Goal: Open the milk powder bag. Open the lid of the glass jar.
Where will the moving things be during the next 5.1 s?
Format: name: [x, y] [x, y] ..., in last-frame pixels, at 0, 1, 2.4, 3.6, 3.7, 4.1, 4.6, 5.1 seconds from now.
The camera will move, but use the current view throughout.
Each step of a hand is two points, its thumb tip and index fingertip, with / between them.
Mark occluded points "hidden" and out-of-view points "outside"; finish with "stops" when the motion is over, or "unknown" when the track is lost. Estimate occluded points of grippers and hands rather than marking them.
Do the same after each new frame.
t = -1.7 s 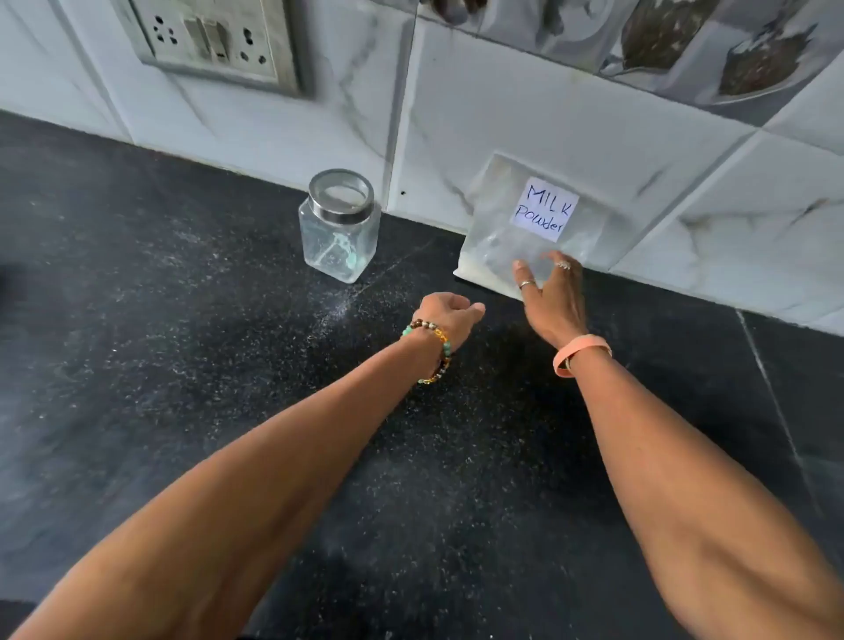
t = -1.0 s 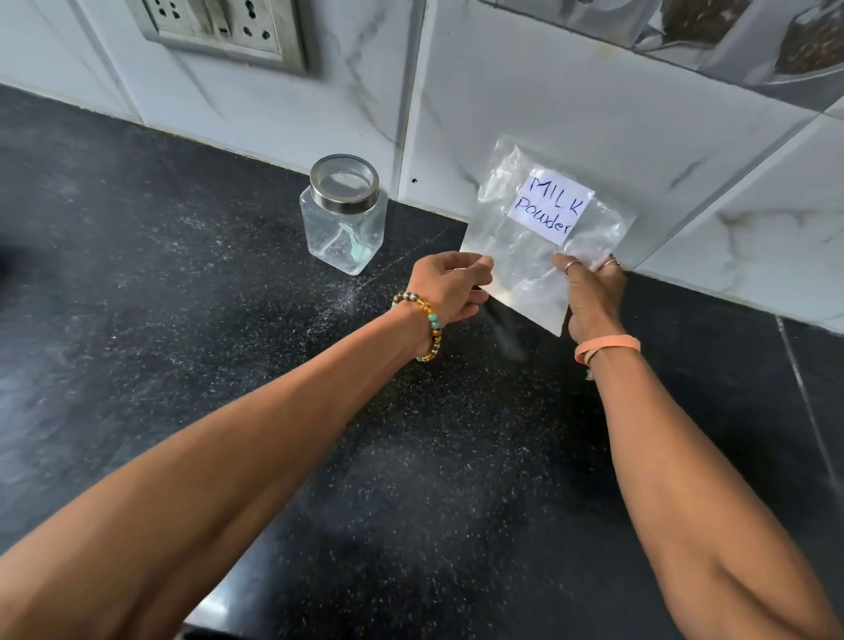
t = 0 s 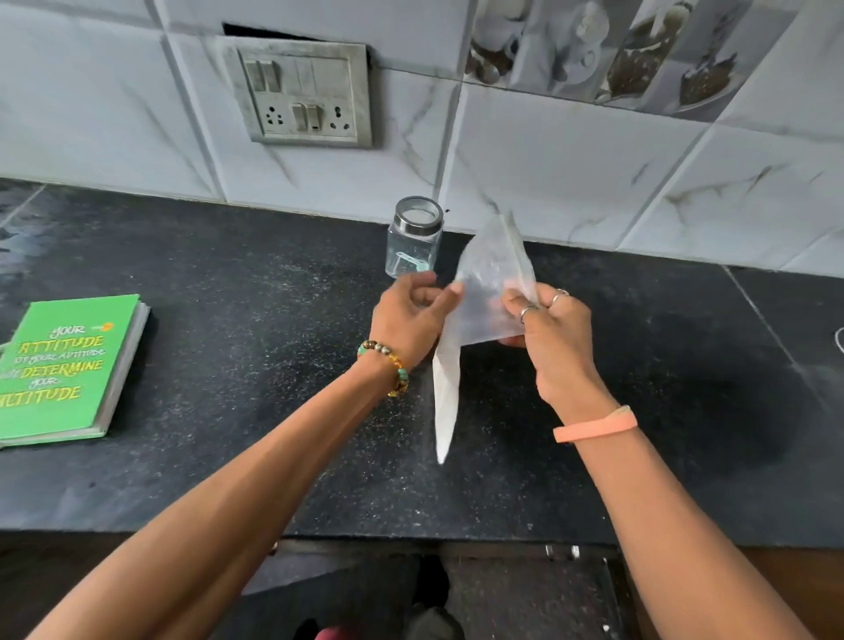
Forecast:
clear milk powder bag: [480, 303] [474, 369] [574, 327] [580, 387] [582, 393] [563, 398] stops
square glass jar: [413, 245] [413, 245] [413, 245] [413, 245] [413, 245] [413, 245] [416, 248] [396, 322]
round metal-rimmed jar lid: [418, 214] [418, 214] [418, 214] [418, 214] [418, 214] [418, 214] [418, 217] [399, 290]
left hand: [458, 281]/[443, 290] [488, 285]/[488, 308] [537, 280]/[523, 279] [435, 319]/[433, 313] [421, 295]/[419, 287] [393, 250]/[375, 200] [394, 264]/[402, 236] [371, 349]/[373, 302]
right hand: [506, 293]/[498, 289] [486, 302]/[491, 314] [653, 268]/[649, 271] [485, 372]/[512, 367] [462, 359]/[498, 350] [414, 266]/[453, 209] [401, 266]/[426, 231] [386, 349]/[418, 292]

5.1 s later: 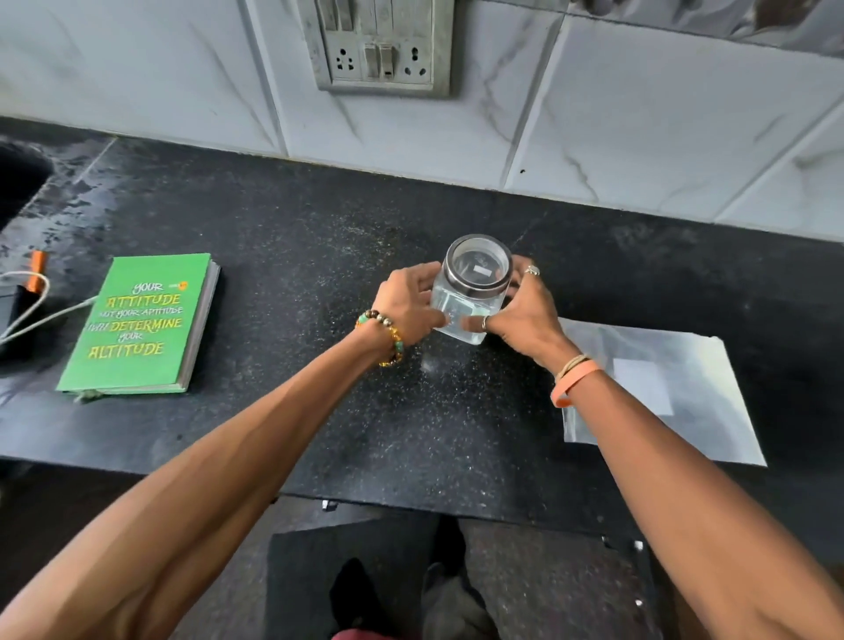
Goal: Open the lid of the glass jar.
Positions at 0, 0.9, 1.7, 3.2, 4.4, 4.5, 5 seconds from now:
square glass jar: [470, 297] [449, 342] [450, 339] [447, 340] [452, 327] stops
round metal-rimmed jar lid: [477, 263] [466, 304] [470, 302] [472, 297] [355, 378] stops
left hand: [446, 327]/[449, 275] [456, 339]/[483, 259] [473, 337]/[486, 268] [468, 346]/[484, 253] [383, 414]/[344, 343] [386, 418]/[344, 342] [454, 410]/[413, 342]
right hand: [460, 326]/[496, 265] [439, 357]/[474, 288] [439, 352]/[476, 288] [442, 354]/[474, 291] [442, 373]/[516, 296] [457, 369]/[524, 317] [573, 399]/[584, 406]

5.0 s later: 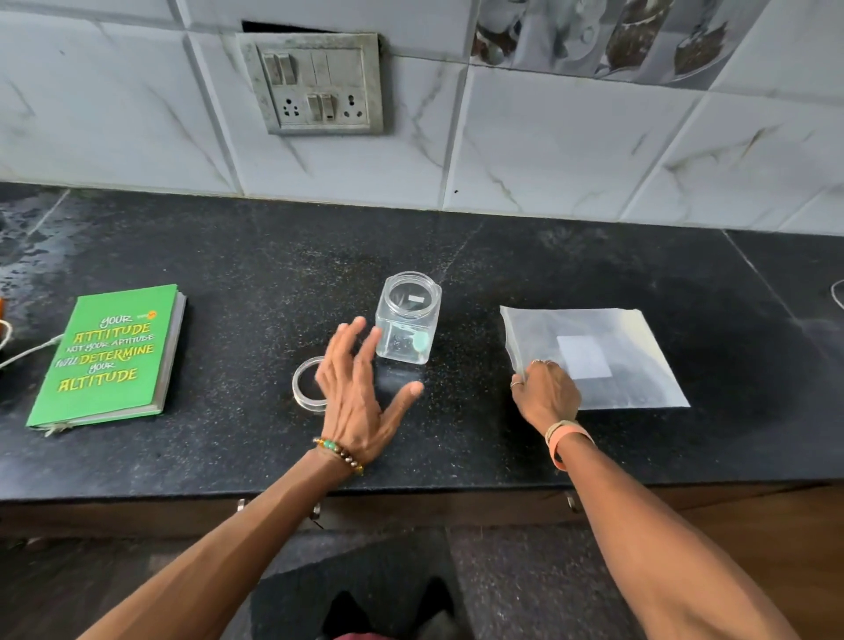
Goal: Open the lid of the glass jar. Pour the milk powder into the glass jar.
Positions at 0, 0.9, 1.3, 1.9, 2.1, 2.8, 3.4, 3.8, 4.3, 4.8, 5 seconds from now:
clear milk powder bag: [593, 358] [631, 354] [605, 356] [600, 354] [610, 354] [525, 297] [528, 266] [519, 263] [598, 283] [549, 271] [538, 238]
left hand: [415, 382]/[373, 329] [580, 334]/[578, 345] [556, 330]/[557, 339] [618, 291]/[596, 299] [651, 296]/[636, 299] [469, 241]/[496, 238] [469, 187]/[471, 189] [434, 196]/[448, 197] [508, 205]/[530, 206] [426, 215]/[449, 215] [403, 222]/[413, 212]
right hand: [520, 373]/[531, 379] [575, 346]/[580, 346] [618, 345]/[612, 332] [616, 325]/[621, 317] [673, 365]/[652, 369] [612, 365]/[603, 341] [625, 315]/[585, 300] [645, 294]/[619, 289] [640, 345]/[629, 337] [611, 347]/[598, 337] [639, 297]/[618, 293]

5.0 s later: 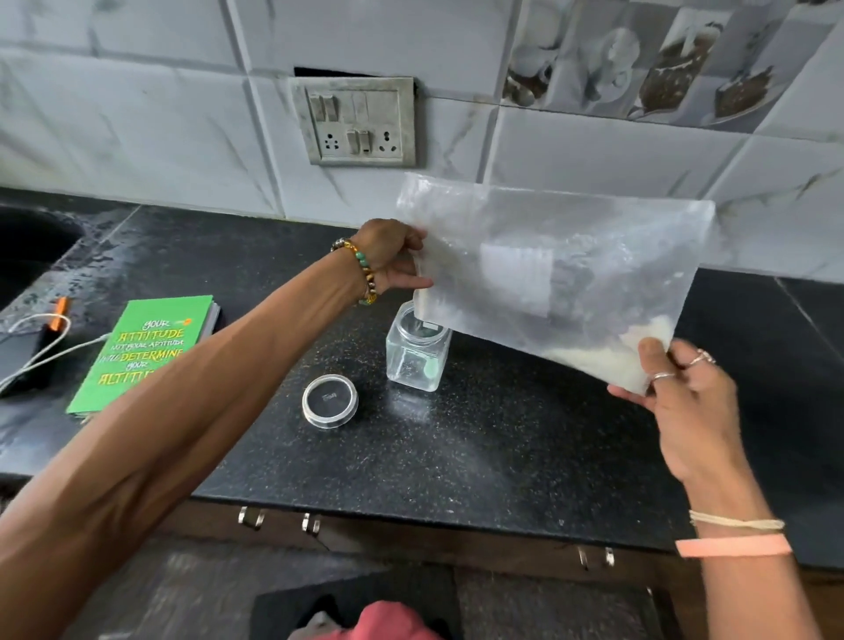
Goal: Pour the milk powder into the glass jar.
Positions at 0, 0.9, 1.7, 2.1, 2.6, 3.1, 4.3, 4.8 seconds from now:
clear milk powder bag: [547, 274] [492, 222] [462, 206] [451, 210] [463, 207] [489, 224] [571, 349] [500, 385]
left hand: [415, 251]/[426, 242] [386, 281]/[388, 268] [368, 298]/[380, 287] [367, 300]/[379, 289] [367, 297]/[375, 287] [382, 277]/[384, 269] [571, 280]/[595, 256] [499, 328]/[509, 324]
right hand: [647, 342]/[629, 336] [598, 218]/[587, 229] [555, 177]/[555, 188] [541, 169]/[541, 178] [561, 183]/[560, 194] [608, 224]/[600, 241] [626, 294]/[642, 282] [458, 399]/[488, 364]

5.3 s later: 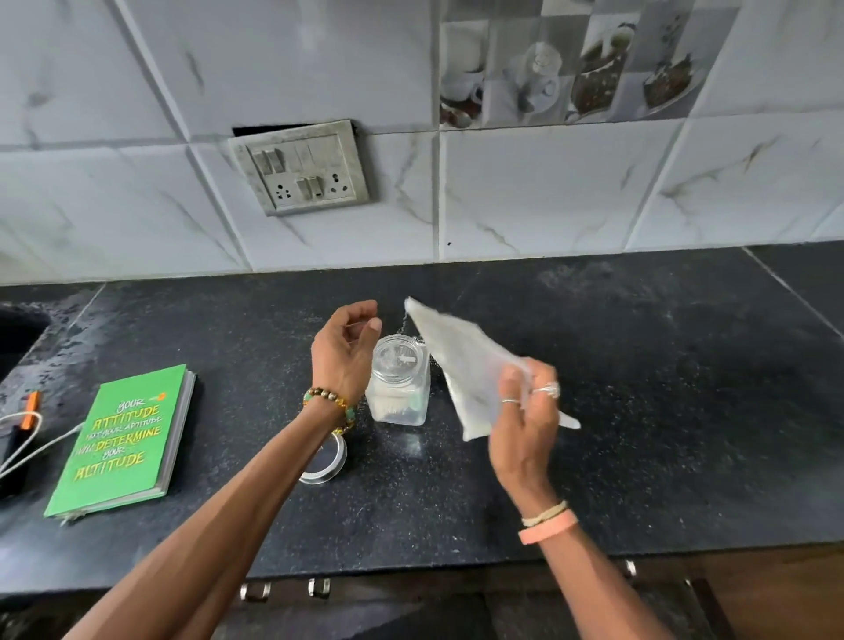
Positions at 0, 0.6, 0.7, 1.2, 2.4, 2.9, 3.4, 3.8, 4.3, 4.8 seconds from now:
clear milk powder bag: [475, 369] [598, 384] [608, 393] [603, 384] [631, 387] [611, 414] [597, 452] [597, 441] [589, 367] [571, 370]
left hand: [380, 319]/[377, 303] [543, 269]/[534, 245] [543, 276]/[536, 258] [585, 285]/[589, 270] [576, 328]/[566, 319] [535, 383]/[528, 375] [545, 383]/[544, 391] [545, 392]/[546, 379] [583, 325]/[584, 360] [567, 344]/[580, 346]
right hand: [519, 368]/[515, 365] [708, 372]/[705, 368] [709, 375]/[707, 372] [612, 307]/[625, 291] [705, 379]/[717, 351] [661, 402]/[665, 381] [666, 430]/[661, 420] [637, 442]/[634, 431] [626, 415]/[624, 386] [609, 397]/[606, 400]

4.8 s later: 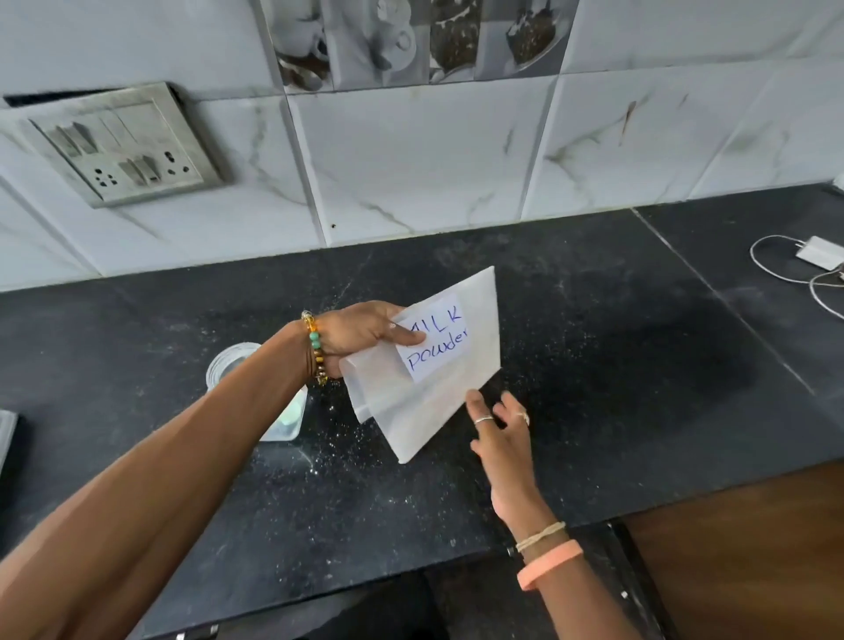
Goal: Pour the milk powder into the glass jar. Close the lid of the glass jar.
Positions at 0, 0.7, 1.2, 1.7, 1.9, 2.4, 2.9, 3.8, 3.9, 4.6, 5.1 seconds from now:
clear milk powder bag: [429, 366] [446, 266] [425, 227] [427, 238] stops
square glass jar: [257, 392] [257, 392] [257, 392] [257, 392] [257, 392] [257, 392] [257, 392] [251, 408] stops
round metal-rimmed jar lid: [174, 483] [174, 483] [174, 483] [174, 483] [174, 483] [174, 483] [193, 480] [266, 363] [267, 364] [263, 366] [260, 369]
left hand: [423, 338]/[439, 337] [412, 236]/[410, 220] [383, 214]/[370, 201] [320, 248]/[318, 226] [244, 329]/[235, 305] [152, 497]/[142, 461] [184, 532]/[168, 446] [248, 407]/[265, 333] [248, 412]/[271, 336] [272, 404]/[269, 332] [258, 407]/[276, 344]
right hand: [478, 387]/[486, 386] [464, 318]/[456, 314] [440, 277]/[434, 271] [407, 275]/[415, 270] [293, 274]/[312, 272] [61, 451]/[94, 428] [212, 478]/[231, 429] [241, 431]/[272, 353] [240, 429]/[265, 353] [254, 430]/[271, 362] [252, 431]/[268, 362]

